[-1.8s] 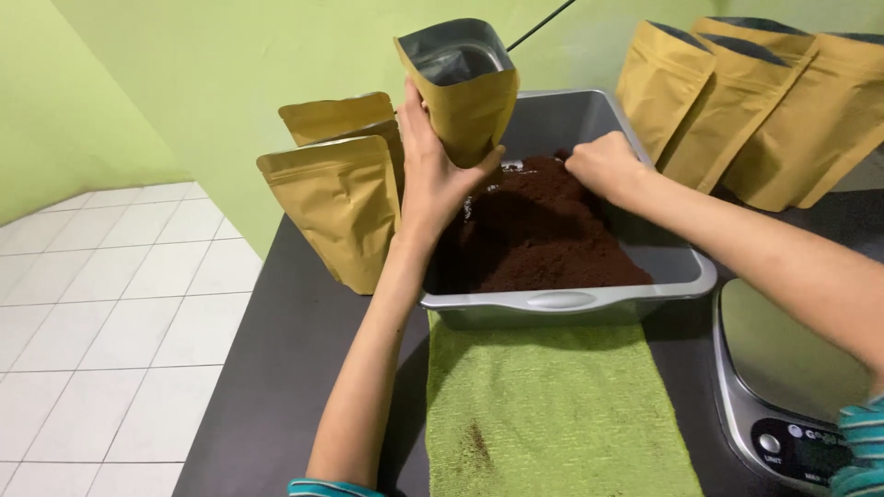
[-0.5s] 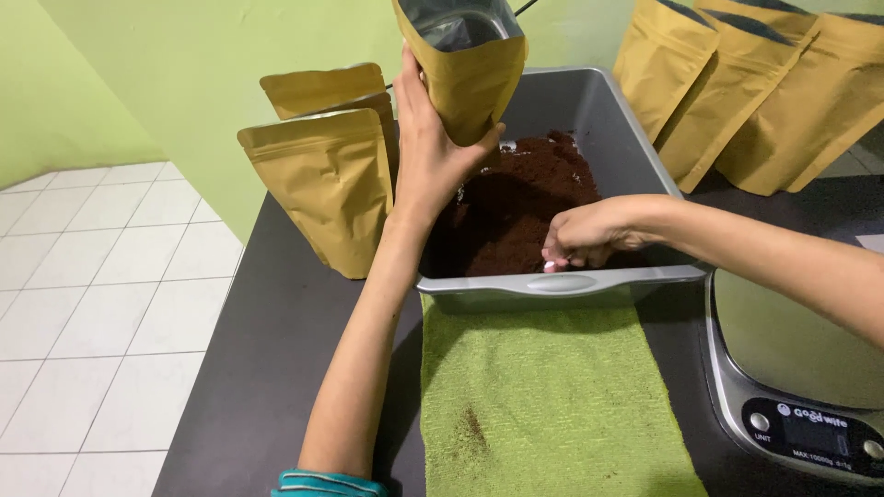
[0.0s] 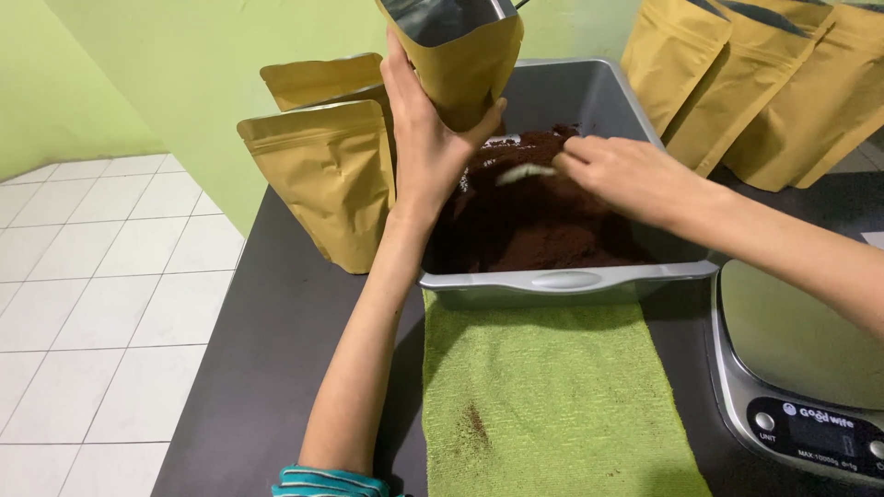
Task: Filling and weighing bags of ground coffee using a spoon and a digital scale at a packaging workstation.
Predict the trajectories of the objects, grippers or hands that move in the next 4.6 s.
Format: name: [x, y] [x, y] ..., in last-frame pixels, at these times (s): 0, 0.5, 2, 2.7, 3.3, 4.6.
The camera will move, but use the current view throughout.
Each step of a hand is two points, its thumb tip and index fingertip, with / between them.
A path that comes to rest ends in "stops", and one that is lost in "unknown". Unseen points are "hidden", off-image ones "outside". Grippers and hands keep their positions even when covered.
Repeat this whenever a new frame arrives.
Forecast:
open mustard-yellow paper pouch: [460, 66] [458, 63] [448, 62] [444, 57] [445, 62] [454, 59]
small white spoon: [533, 171] [548, 204] [497, 159] [561, 162] [576, 162] [511, 163]
left hand: [503, 99]/[394, 22] [501, 101]/[395, 24] [494, 94]/[375, 24] [494, 97]/[375, 23] [495, 98]/[378, 25] [500, 101]/[383, 24]
right hand: [592, 176]/[575, 167] [547, 202]/[568, 201] [504, 166]/[502, 163] [574, 159]/[586, 160] [595, 164]/[609, 159] [526, 167]/[524, 168]

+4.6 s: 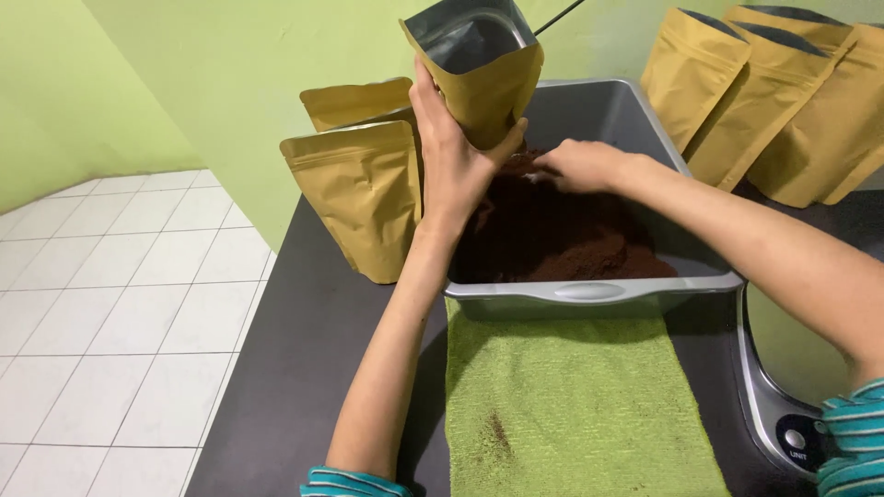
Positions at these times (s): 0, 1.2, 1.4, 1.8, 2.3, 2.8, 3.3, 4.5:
open mustard-yellow paper pouch: [482, 80] [492, 87] [509, 91] [524, 92] [545, 107] [543, 104] [528, 110] [544, 143]
small white spoon: [533, 177] [531, 218] [542, 230] [573, 169] [520, 225] [541, 230] [530, 196] hidden
left hand: [524, 118]/[417, 50] [528, 130]/[433, 52] [532, 142]/[451, 57] [538, 138]/[459, 46] [532, 152]/[483, 49] [543, 157]/[482, 52] [533, 163]/[492, 66] [571, 211]/[513, 66]
right hand: [548, 181]/[546, 182] [582, 214]/[567, 209] [585, 221]/[572, 224] [579, 177]/[595, 175] [559, 208]/[554, 216] [573, 215]/[572, 223] [552, 200]/[541, 192] [570, 163]/[581, 170]

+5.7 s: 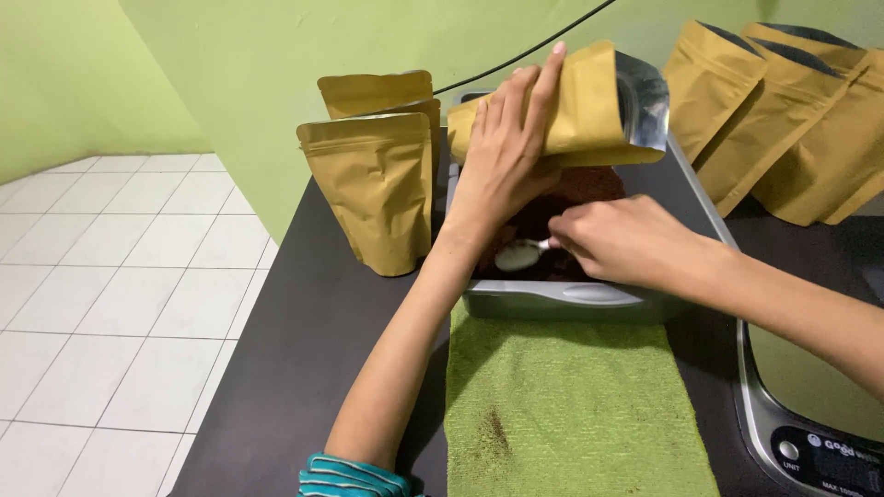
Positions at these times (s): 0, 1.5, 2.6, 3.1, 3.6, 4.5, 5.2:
open mustard-yellow paper pouch: [569, 110] [525, 89] [517, 91] [510, 102] [523, 95] [520, 92] [510, 108]
small white spoon: [529, 251] [505, 246] [539, 202] [582, 197] [642, 249] [572, 198] [583, 220]
left hand: [545, 157]/[557, 57] [549, 131]/[460, 43] [550, 126]/[451, 44] [551, 141]/[465, 46] [549, 142]/[470, 53] [547, 143]/[466, 55] [532, 139]/[470, 66]
right hand: [568, 244]/[577, 243] [541, 237]/[537, 234] [570, 188]/[534, 199] [607, 203]/[612, 198] [642, 226]/[658, 220] [617, 190]/[609, 189] [605, 198]/[609, 205]

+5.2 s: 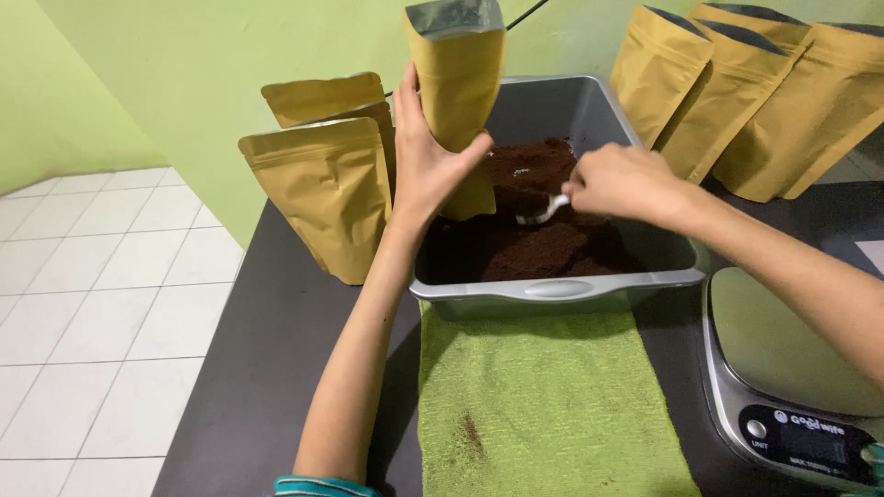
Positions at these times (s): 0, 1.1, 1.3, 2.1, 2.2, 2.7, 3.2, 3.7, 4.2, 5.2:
open mustard-yellow paper pouch: [459, 102] [497, 100] [477, 99] [482, 122] [484, 126] [484, 123] [469, 109] [462, 97] [454, 94] [486, 124]
small white spoon: [547, 211] [541, 200] [537, 205] [625, 59] [626, 26] [502, 33] [594, 57] [542, 214] [566, 199] [505, 45]
left hand: [485, 133]/[414, 61] [514, 145]/[447, 42] [504, 129]/[432, 44] [509, 141]/[449, 64] [510, 143]/[451, 66] [512, 140]/[451, 62] [496, 123]/[424, 55] [493, 117]/[417, 45] [487, 113]/[404, 47] [511, 142]/[453, 62]
right hand: [566, 188]/[571, 193] [546, 190]/[544, 200] [536, 195]/[536, 206] [651, 46]/[653, 63] [660, 12]/[674, 30] [537, 8]/[551, 13] [655, 52]/[651, 72] [544, 204]/[543, 207] [574, 183]/[571, 194] [545, 21]/[548, 39]

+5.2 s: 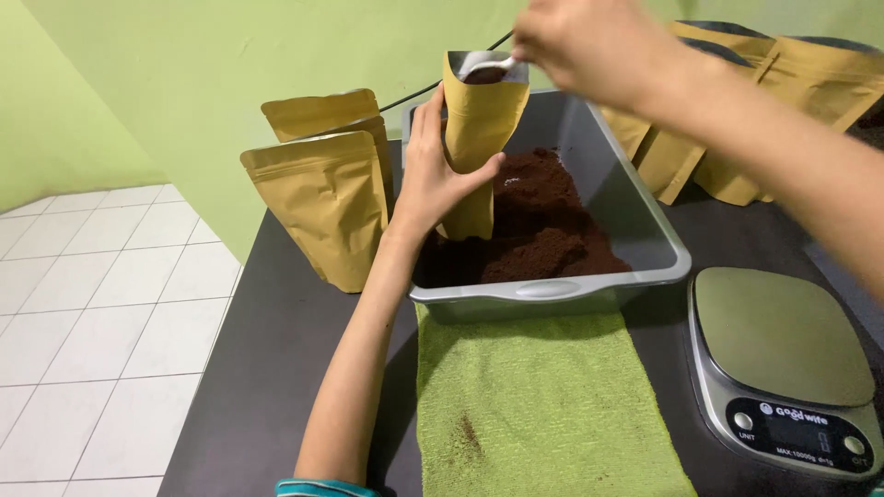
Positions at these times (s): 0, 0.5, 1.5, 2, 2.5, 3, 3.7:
open mustard-yellow paper pouch: [478, 139] [463, 126] [448, 111] [473, 135] [482, 141] [461, 126] [453, 117]
small white spoon: [495, 66] [516, 126] [546, 213] [610, 93] [501, 65] [558, 30] [532, 237]
left hand: [502, 156]/[446, 83] [490, 143]/[420, 78] [480, 131]/[402, 68] [495, 152]/[438, 84] [505, 157]/[452, 83] [487, 140]/[420, 77] [481, 133]/[411, 73]

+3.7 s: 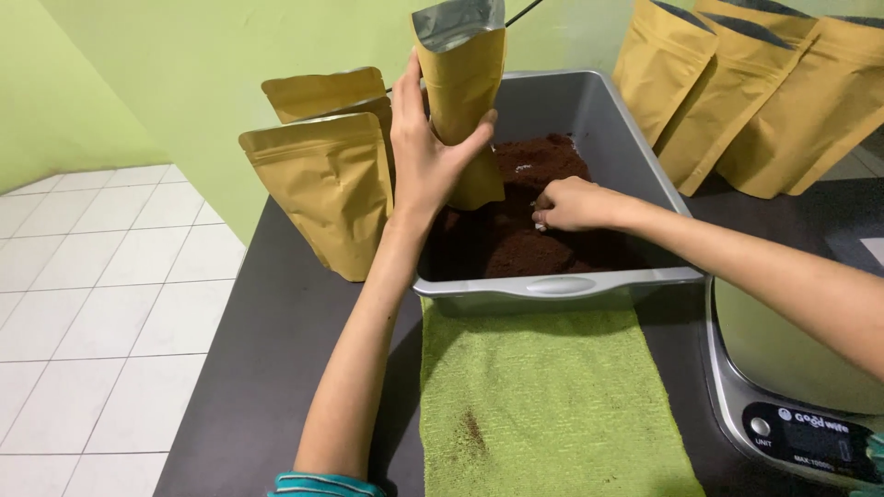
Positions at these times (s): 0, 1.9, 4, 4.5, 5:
open mustard-yellow paper pouch: [461, 97] [475, 107] [490, 122] [486, 119] [443, 81]
small white spoon: [540, 225] hidden hidden [519, 25] [559, 178]
left hand: [491, 115]/[418, 48] [500, 125]/[437, 54] [512, 138]/[463, 60] [507, 132]/[457, 58] [473, 97]/[398, 39]
right hand: [538, 216]/[541, 223] outside/[707, 16] unknown

